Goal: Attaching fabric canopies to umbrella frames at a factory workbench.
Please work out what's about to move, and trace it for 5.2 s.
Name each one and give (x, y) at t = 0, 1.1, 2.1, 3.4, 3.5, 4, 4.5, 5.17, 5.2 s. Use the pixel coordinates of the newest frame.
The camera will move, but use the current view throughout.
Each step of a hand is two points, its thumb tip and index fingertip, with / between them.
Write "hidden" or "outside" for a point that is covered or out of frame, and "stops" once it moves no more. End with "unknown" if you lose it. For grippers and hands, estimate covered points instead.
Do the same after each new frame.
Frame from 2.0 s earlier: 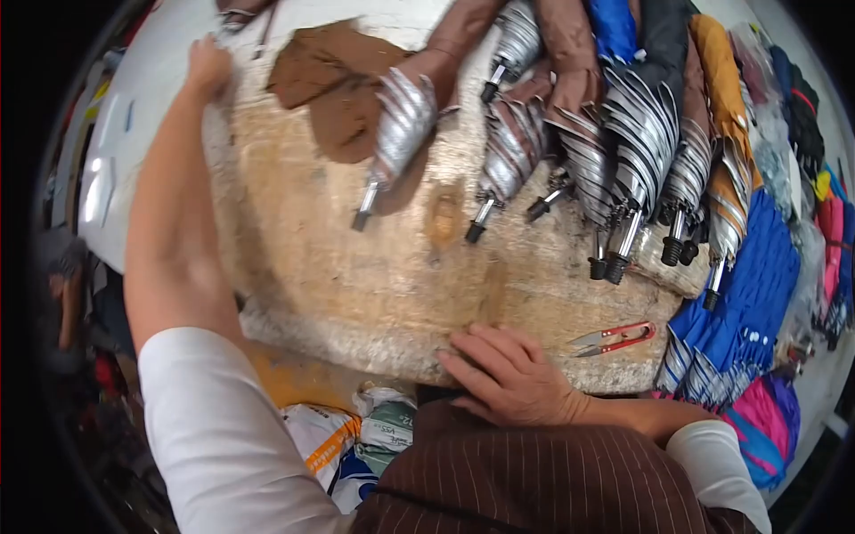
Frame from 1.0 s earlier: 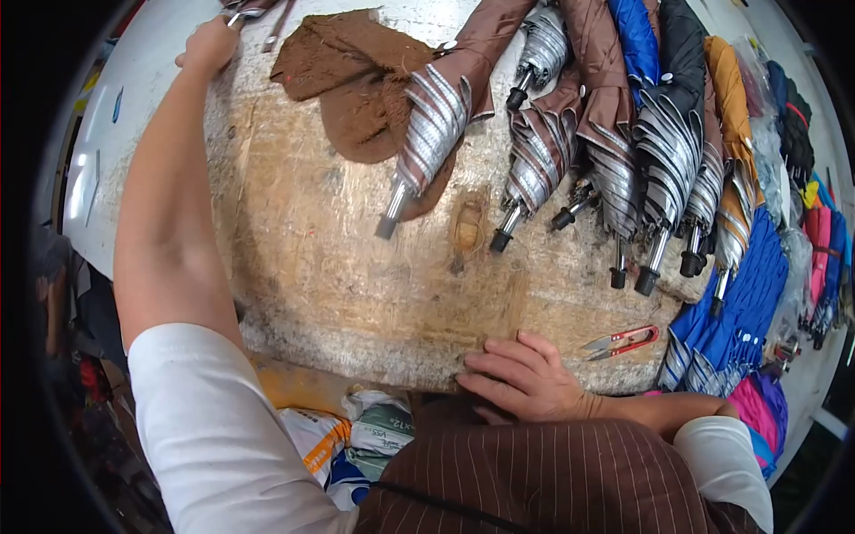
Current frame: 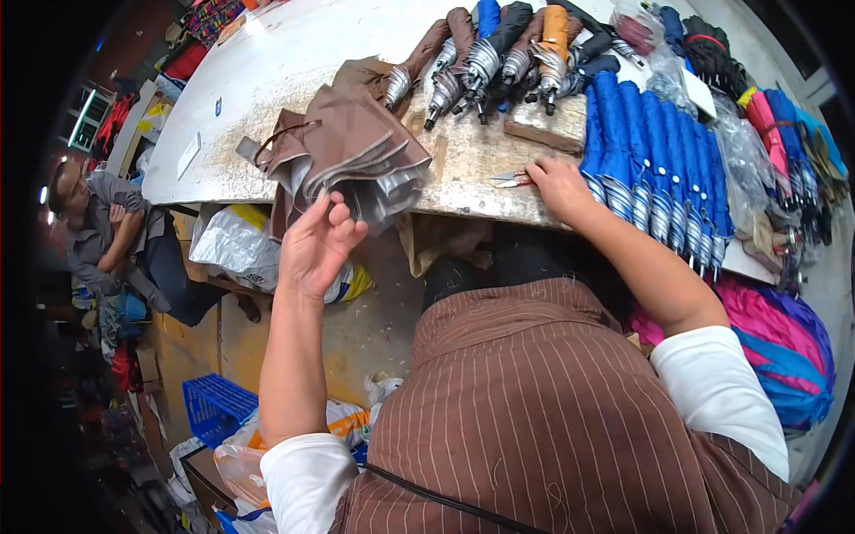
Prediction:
brown folding umbrella with silver lining: (350, 150) (386, 175) (382, 186) (381, 190) (382, 188) (381, 196) (374, 176) (381, 135) (378, 145)
red-handled thread snips: (518, 178) (467, 235) (471, 271) (446, 226) (441, 228) (455, 212) (442, 234) (494, 251) (493, 251)
left hand: (318, 191)/(338, 195) (342, 218)/(362, 214) (370, 240)/(391, 237) (384, 248)/(407, 245) (384, 248)/(410, 243) (382, 252)/(407, 245) (378, 245)/(396, 243) (361, 199)/(379, 201) (359, 200)/(377, 202)
right hand: (538, 184)/(533, 171) (483, 255)/(461, 241) (489, 282)/(480, 256) (453, 236)/(455, 213) (461, 248)/(460, 221) (463, 235)/(465, 216) (466, 262)/(461, 243) (505, 263)/(499, 240) (506, 263)/(500, 241)

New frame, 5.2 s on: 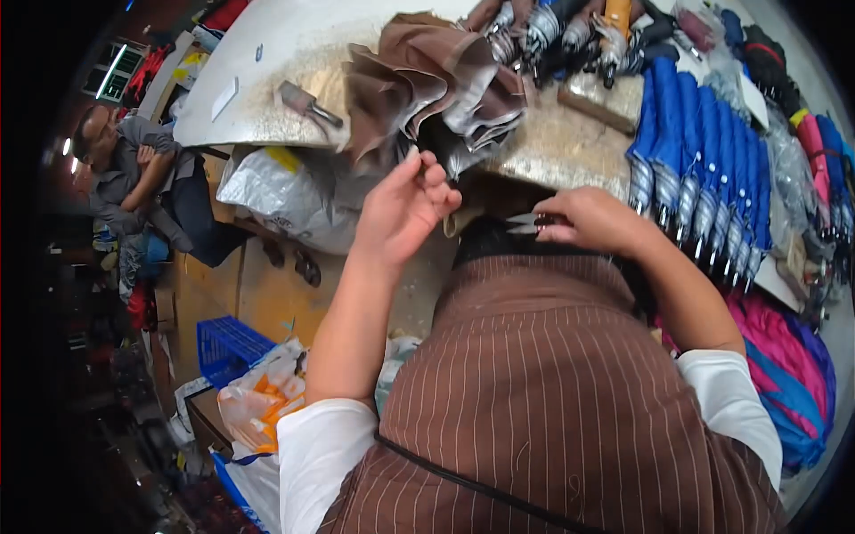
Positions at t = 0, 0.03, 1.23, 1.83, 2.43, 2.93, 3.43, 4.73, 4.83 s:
brown folding umbrella with silver lining: (430, 88) (427, 98) (392, 126) (400, 137) (414, 120) (420, 125) (426, 124) (401, 125) (395, 111)
red-handled thread snips: (534, 223) (533, 222) (532, 195) (541, 162) (483, 166) (497, 145) (480, 183) (592, 153) (592, 141)
left hand: (403, 150)/(422, 154) (401, 151)/(419, 155) (331, 180)/(337, 193) (388, 166)/(406, 171) (407, 149)/(426, 154) (391, 155)/(404, 158) (389, 148)/(405, 150) (381, 167)/(402, 158) (408, 174)/(426, 172)
right hand: (544, 237)/(540, 213) (545, 237)/(541, 214) (540, 203)/(540, 192) (541, 179)/(543, 174) (485, 162)/(472, 135) (498, 139)/(487, 126) (483, 189)/(479, 201) (533, 162)/(521, 142) (487, 181)/(469, 167)

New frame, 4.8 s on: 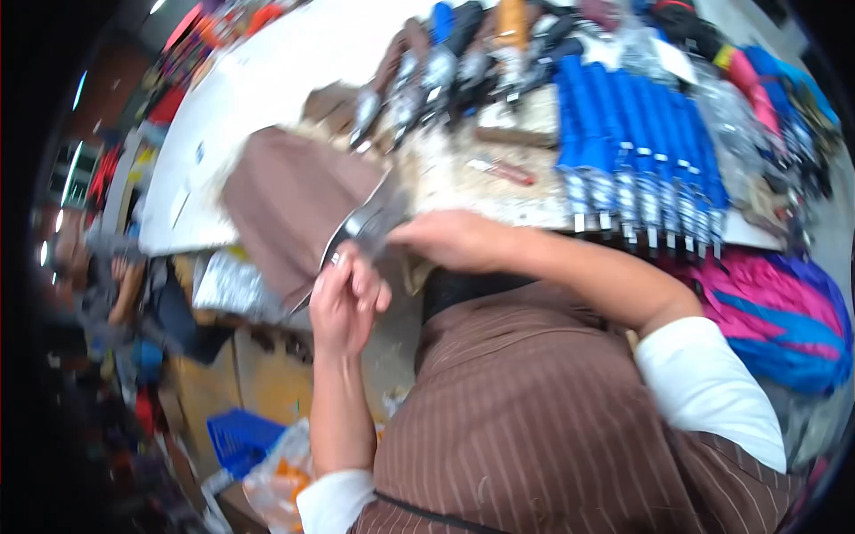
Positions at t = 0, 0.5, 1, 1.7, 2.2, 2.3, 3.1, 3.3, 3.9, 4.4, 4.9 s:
brown folding umbrella with silver lining: (310, 203) (300, 185) (411, 150) (419, 178) (387, 148) (384, 172) (447, 159) (430, 188) (428, 199) (489, 164) (376, 184)
left hand: (338, 259)/(354, 252) (404, 289)/(421, 283) (265, 255)/(279, 246) (305, 248)/(320, 233) (281, 234)/(296, 220) (270, 234)/(283, 221) (263, 224)/(276, 210) (300, 231)/(309, 216) (283, 212)/(292, 195) (315, 230)/(314, 201) (268, 312)/(252, 291)
right hand: (416, 240)/(396, 231) (345, 263)/(344, 274) (483, 205)/(463, 187) (522, 170)/(506, 151) (509, 184)/(478, 168) (519, 189)/(481, 176) (534, 188)/(524, 159) (509, 211)/(497, 179) (525, 211)/(511, 176) (650, 143)/(640, 148) (514, 140)/(498, 106)

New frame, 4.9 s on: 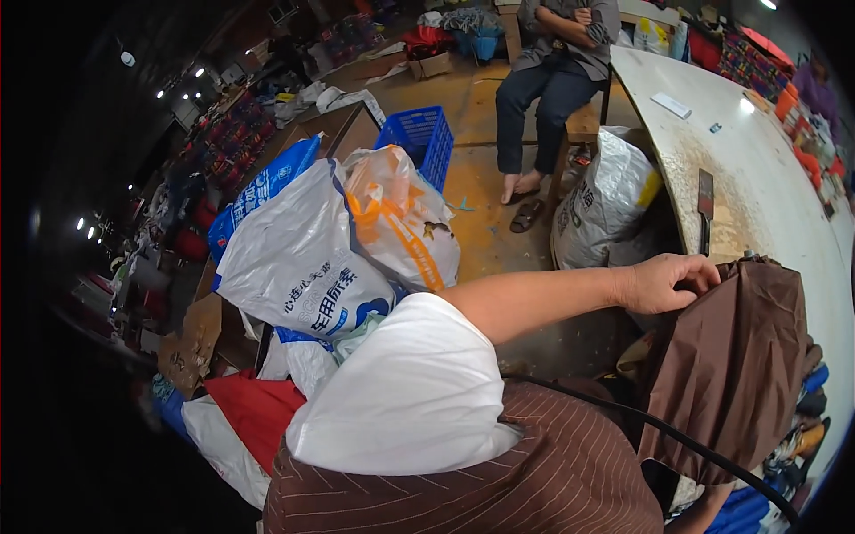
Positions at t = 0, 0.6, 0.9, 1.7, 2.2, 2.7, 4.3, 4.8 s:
brown folding umbrella with silver lining: (732, 363) (737, 383) (726, 396) (722, 392) (719, 396) (744, 426) (721, 418) (735, 409)
left hand: (695, 296)/(715, 287) (726, 305)/(730, 284) (722, 329)/(722, 314) (725, 324)/(722, 316) (718, 318)/(714, 314) (729, 326)/(724, 310) (757, 301)/(755, 298) (747, 318)/(737, 327)
right hand: (725, 455)/(749, 439) (720, 469)/(741, 455) (708, 477)/(730, 466) (688, 517)/(703, 508) (714, 455)/(725, 441) unknown

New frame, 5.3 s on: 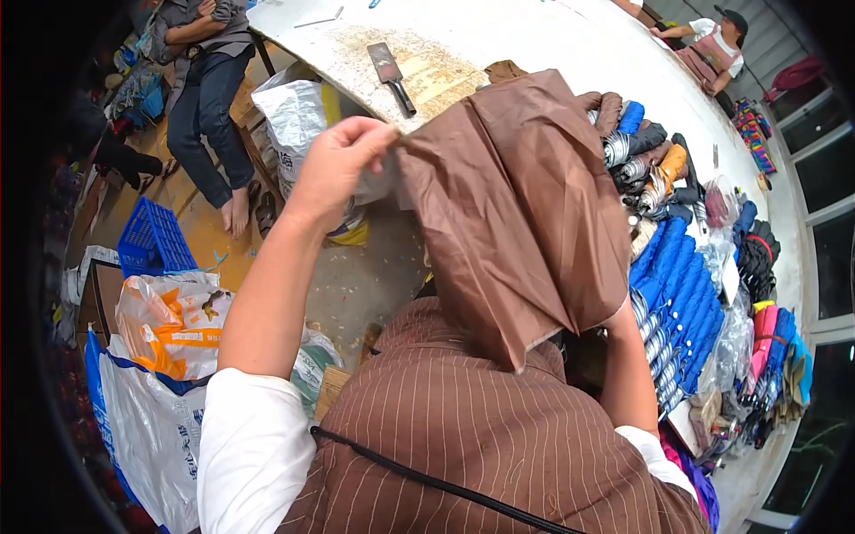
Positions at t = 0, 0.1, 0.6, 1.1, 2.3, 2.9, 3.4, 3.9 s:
brown folding umbrella with silver lining: (518, 214) (524, 203) (543, 218) (504, 203) (478, 217) (495, 257) (563, 225) (555, 193)
left hand: (390, 120)/(398, 124) (383, 119)/(395, 126) (422, 138)/(426, 152) (411, 159)/(439, 147) (484, 212)/(498, 128) (479, 256)/(497, 191) (577, 64)/(607, 30) (591, 97)/(575, 45)
right hand: (588, 271)/(577, 249) (585, 270)/(583, 245) (613, 268)/(589, 247) (557, 265)/(524, 253) (599, 240)/(604, 214) (675, 236)/(674, 199) (581, 154)/(537, 126) (573, 222)/(526, 209)

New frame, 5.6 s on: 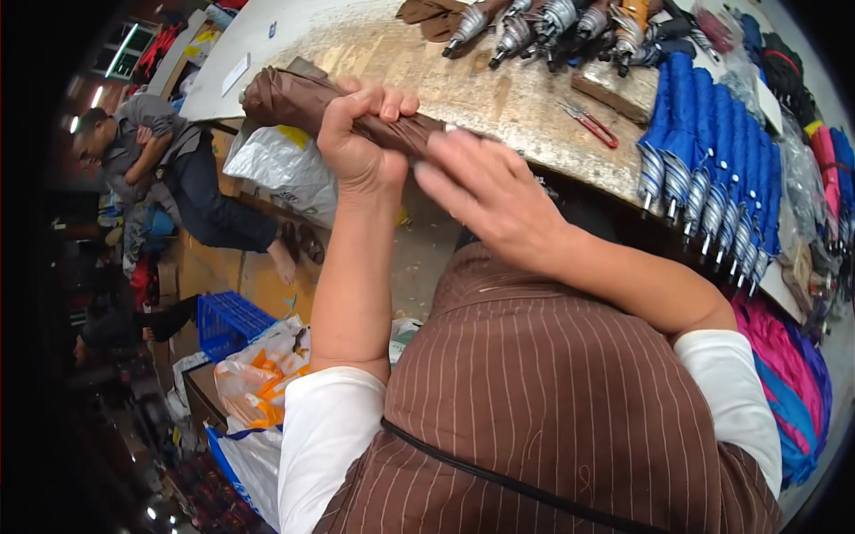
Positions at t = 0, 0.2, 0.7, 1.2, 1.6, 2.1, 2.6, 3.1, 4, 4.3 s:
brown folding umbrella with silver lining: (381, 123) (368, 144) (419, 150) (439, 194) (436, 195) (433, 186) (421, 183) (418, 186) (406, 149) (412, 142)
left hand: (361, 95)/(356, 85) (350, 116)/(340, 99) (333, 118)/(329, 116) (326, 141)/(338, 129) (358, 153)/(364, 140) (390, 145)/(390, 137) (384, 145)/(381, 131) (423, 176)/(409, 149) (427, 147)/(404, 111) (329, 86)/(343, 42)
right hand: (460, 208)/(441, 177) (505, 223)/(489, 200) (414, 230)/(421, 243) (440, 156)/(427, 137) (472, 164)/(462, 162) (473, 168)/(461, 175) (472, 187)/(463, 186) (498, 222)/(485, 209) (471, 208)/(459, 174) (475, 249)/(461, 208)

